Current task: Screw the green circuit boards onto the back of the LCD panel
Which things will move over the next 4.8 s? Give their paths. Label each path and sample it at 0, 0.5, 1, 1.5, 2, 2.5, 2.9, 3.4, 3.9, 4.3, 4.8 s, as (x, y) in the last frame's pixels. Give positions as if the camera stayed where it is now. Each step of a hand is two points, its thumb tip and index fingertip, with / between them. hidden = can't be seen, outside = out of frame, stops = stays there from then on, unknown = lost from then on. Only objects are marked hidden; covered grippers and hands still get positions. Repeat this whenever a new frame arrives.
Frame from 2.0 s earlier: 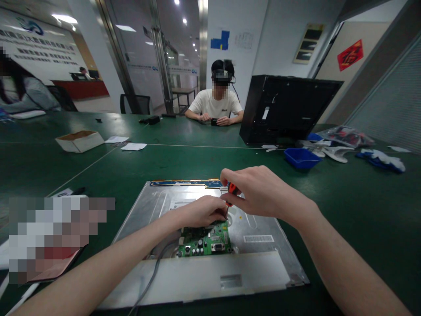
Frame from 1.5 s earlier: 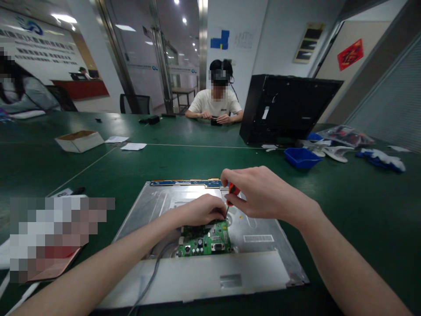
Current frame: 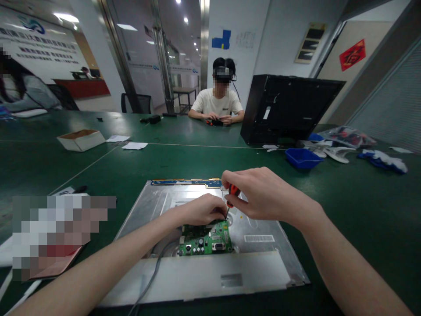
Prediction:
orange and black screwdriver: (232, 193) (232, 194) (232, 194) (233, 194) (234, 194) (233, 194) (237, 192) (245, 185) (244, 184) (248, 186) (256, 203)
left hand: (222, 218)/(227, 219) (222, 219)/(227, 219) (222, 218)/(226, 220) (222, 219)/(225, 220) (223, 219)/(227, 221) (224, 220)/(227, 220) (223, 220)/(227, 217) (193, 201)/(191, 200) (194, 205)/(193, 207) (217, 234)/(224, 238) (230, 246)/(236, 254)
right hand: (231, 195)/(231, 192) (231, 195)/(229, 191) (226, 198)/(229, 190) (229, 198)/(230, 193) (229, 196)/(231, 193) (234, 195)/(231, 190) (237, 190)/(235, 185) (244, 183)/(245, 178) (244, 183)/(245, 179) (248, 185)/(248, 180) (255, 204)/(256, 197)

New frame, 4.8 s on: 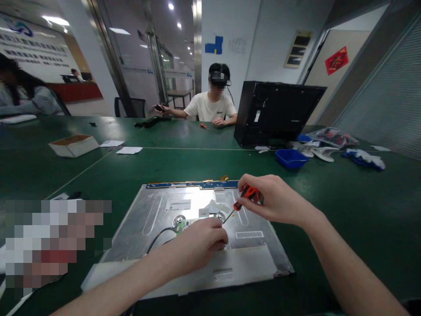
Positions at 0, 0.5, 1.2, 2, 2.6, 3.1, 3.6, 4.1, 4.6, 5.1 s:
orange and black screwdriver: (241, 201) (242, 204) (249, 199) (250, 220) (243, 229) (239, 225) (233, 224) stops
left hand: (220, 241)/(227, 249) (219, 251)/(226, 250) (221, 248)/(224, 249) (222, 245)/(223, 248) (222, 245)/(226, 247) (224, 244)/(226, 246) (222, 244)/(225, 246) (221, 248)/(225, 248) stops
right hand: (241, 201)/(242, 195) (245, 198)/(248, 198) (254, 192)/(259, 187) (251, 213)/(255, 202) (240, 225)/(242, 214) (232, 226)/(235, 209) (230, 227)/(227, 202) (231, 232)/(228, 206) (229, 235)/(227, 213) (225, 232)/(230, 211)

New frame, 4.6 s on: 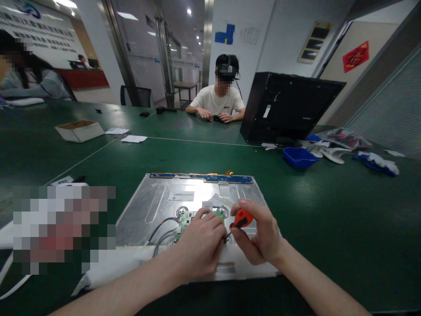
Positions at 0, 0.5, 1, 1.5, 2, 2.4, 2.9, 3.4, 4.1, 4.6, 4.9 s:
orange and black screwdriver: (239, 222) (242, 221) (242, 219) (239, 221) (240, 224) (242, 221) (241, 222) (246, 224) (256, 271) (254, 273) (245, 224)
right hand: (237, 229)/(238, 205) (232, 225)/(241, 204) (238, 224)/(243, 200) (241, 228)/(240, 202) (242, 231)/(241, 207) (236, 224)/(244, 204) (242, 230)/(244, 207) (234, 224)/(245, 214) (260, 279)/(259, 293) (257, 286)/(249, 289) (245, 222)/(252, 206)

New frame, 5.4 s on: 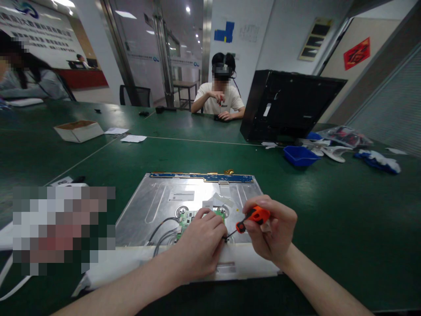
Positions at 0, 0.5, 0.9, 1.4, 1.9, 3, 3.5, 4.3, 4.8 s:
right hand: (247, 222)/(258, 205) (237, 223)/(245, 201) (244, 228)/(242, 203) (237, 229)/(249, 209) (236, 219)/(250, 199) (243, 226)/(248, 199) (241, 231)/(247, 205) (245, 229)/(244, 204) (245, 231)/(245, 207)

